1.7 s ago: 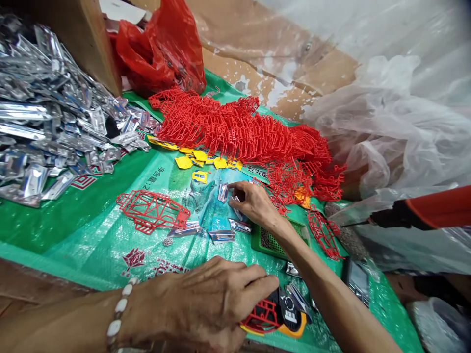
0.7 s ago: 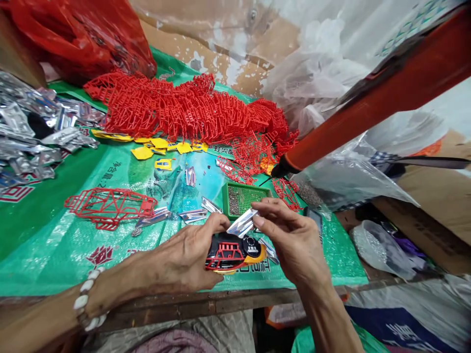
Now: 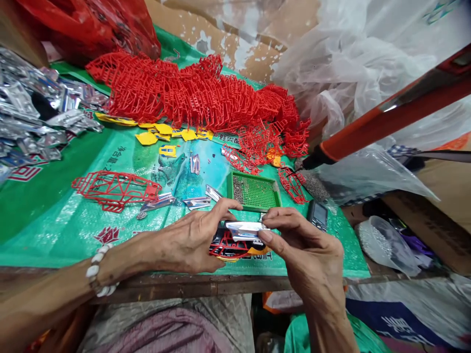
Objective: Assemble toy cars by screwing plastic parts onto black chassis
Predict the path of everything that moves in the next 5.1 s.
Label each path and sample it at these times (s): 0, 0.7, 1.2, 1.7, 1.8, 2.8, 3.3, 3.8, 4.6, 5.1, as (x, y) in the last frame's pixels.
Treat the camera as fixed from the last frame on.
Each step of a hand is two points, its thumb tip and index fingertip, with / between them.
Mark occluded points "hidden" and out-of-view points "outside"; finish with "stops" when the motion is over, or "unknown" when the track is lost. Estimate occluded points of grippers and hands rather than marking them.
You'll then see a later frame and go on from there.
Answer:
yellow toy car body with red cage: (232, 249) (227, 255) (235, 249) (234, 243) (234, 242) (239, 243) hidden hidden (231, 238) (230, 245)
black toy car chassis: (237, 242) (232, 231) (244, 242) (244, 233) (245, 232) (248, 232) hidden hidden (220, 225) (220, 225)
silver plastic side panel: (247, 231) (231, 239) (247, 226) (255, 216) (256, 215) (206, 176) stops
silver plastic side panel: hidden hidden hidden hidden hidden hidden hidden hidden (235, 220) (227, 236)
left hand: (228, 258)/(242, 214) (233, 263)/(246, 218) (229, 261)/(245, 212) (226, 255)/(244, 213) (225, 255)/(242, 214) (228, 263)/(240, 229) unknown
right hand: (257, 232)/(262, 228) (244, 246)/(243, 246) (259, 234)/(265, 232) (267, 224)/(274, 223) (268, 222)/(275, 221) (203, 160)/(200, 161) (25, 159)/(27, 152) (67, 147)/(51, 112) (250, 229)/(245, 227) (235, 233)/(231, 235)

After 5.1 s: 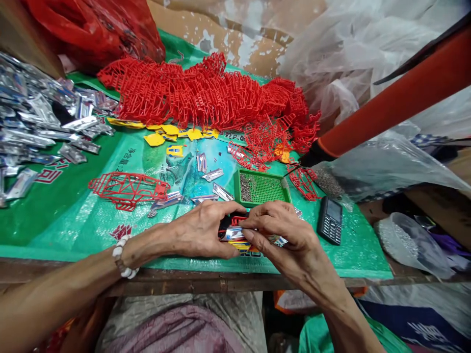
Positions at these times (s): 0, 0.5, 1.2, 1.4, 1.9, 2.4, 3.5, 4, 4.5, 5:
yellow toy car body with red cage: (238, 242) (237, 242) (239, 238) (241, 246) (246, 243) (249, 243) (249, 243) (251, 235) stops
black toy car chassis: (228, 223) (229, 219) (228, 222) (244, 218) (249, 215) (253, 218) (256, 224) (257, 216) stops
silver plastic side panel: (235, 233) (229, 234) (234, 224) (241, 224) (248, 224) (250, 225) (240, 232) (242, 226) stops
orange electric screwdriver: (394, 103) (394, 103) (394, 103) (394, 103) (394, 103) (394, 103) outside hidden (442, 72) (417, 75)
left hand: (236, 251)/(247, 217) (237, 248)/(247, 218) (244, 245)/(248, 224) (245, 226)/(248, 220) (244, 224)/(244, 223) (245, 228)/(251, 233) (239, 249)/(251, 227) (246, 242)/(255, 220) stops
right hand: (243, 230)/(239, 232) (242, 242)/(234, 238) (244, 230)/(240, 226) (245, 230)/(250, 226) (255, 242)/(256, 217) (256, 241)/(254, 219) (340, 93)/(360, 77) (369, 82)/(378, 67) (316, 123)/(324, 106) (302, 127)/(311, 113)

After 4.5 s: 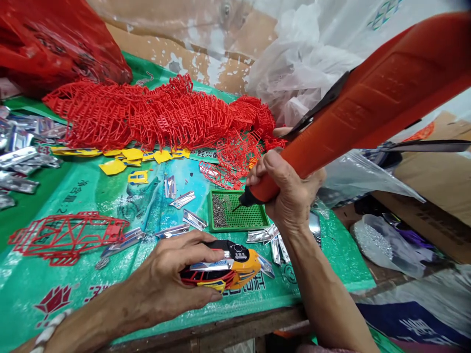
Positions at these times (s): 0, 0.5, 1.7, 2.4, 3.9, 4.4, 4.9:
yellow toy car body with red cage: (223, 276) (222, 276) (223, 280) (222, 284) (223, 287) (223, 292) (224, 300)
black toy car chassis: (230, 250) (229, 250) (231, 255) (232, 258) (233, 260) (233, 266) (233, 274)
silver plastic side panel: (213, 265) (212, 265) (214, 267) (214, 273) (217, 276) (219, 285) (221, 294)
orange electric screwdriver: (357, 113) (346, 111) (368, 173) (369, 185) (366, 196) (372, 209) (373, 215)
left hand: (215, 287)/(225, 258) (218, 285)/(226, 256) (217, 292)/(225, 262) (223, 292)/(226, 266) (217, 291)/(228, 269) (219, 296)/(230, 283) (218, 302)/(232, 290)
right hand: (265, 152)/(275, 131) (255, 154)/(265, 137) unknown

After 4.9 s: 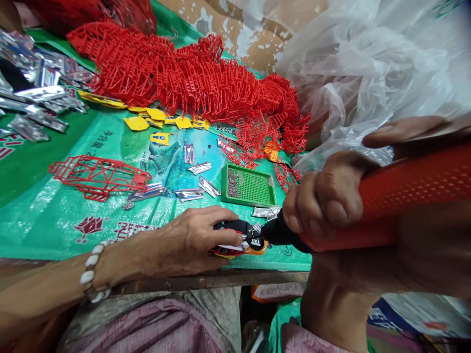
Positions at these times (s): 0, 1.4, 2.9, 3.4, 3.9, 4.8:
yellow toy car body with red cage: (234, 251) (236, 251) (239, 247) (240, 248) (241, 250) (238, 241)
black toy car chassis: (244, 233) (248, 239) (250, 232) (250, 231) (251, 237) (243, 218)
silver plastic side panel: (233, 246) (235, 244) (235, 237) (235, 237) (236, 240) (229, 224)
orange electric screwdriver: (390, 199) (381, 89) (402, 195) (392, 209) (422, 141) (465, 45)
left hand: (229, 252)/(242, 244) (228, 250)/(241, 238) (231, 254)/(239, 230) (230, 253)/(241, 231) (236, 256)/(234, 241) (229, 243)/(239, 222)

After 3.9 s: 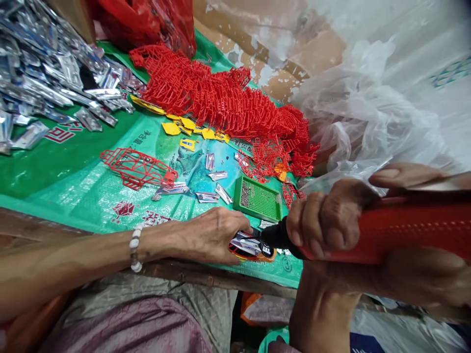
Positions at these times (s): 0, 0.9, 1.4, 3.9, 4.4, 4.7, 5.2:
yellow toy car body with red cage: (250, 254) (249, 244) (263, 236) hidden hidden hidden hidden
black toy car chassis: (259, 244) (249, 225) (257, 202) (225, 230) stops
silver plastic side panel: (247, 244) (242, 228) hidden hidden hidden hidden hidden
orange electric screwdriver: (411, 182) (445, 119) stops
red plastic roll cage: (138, 168) (138, 168) (138, 168) (138, 168) (168, 171) (264, 216) (233, 270)
left hand: (245, 258)/(244, 245) (241, 245)/(252, 227) (250, 245)/(251, 248) unknown

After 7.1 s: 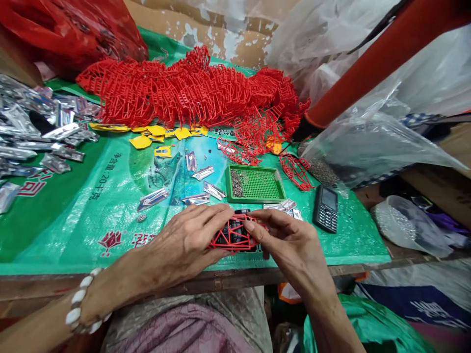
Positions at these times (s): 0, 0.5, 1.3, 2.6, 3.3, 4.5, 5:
red plastic roll cage: (232, 233) (246, 227) (241, 232) (234, 234) (231, 233) (235, 235) (233, 223)
left hand: (229, 244)/(237, 215) (230, 236)/(242, 215) (225, 236)/(239, 212) (220, 246)/(223, 230) (226, 249)/(226, 223) (226, 251)/(229, 218) (223, 244)/(226, 215)
right hand: (244, 221)/(244, 221) (279, 223)/(276, 219) (260, 221)/(248, 232) (204, 173)/(204, 177) (223, 204)/(220, 195) (204, 172)/(200, 174) (205, 169)/(200, 171)

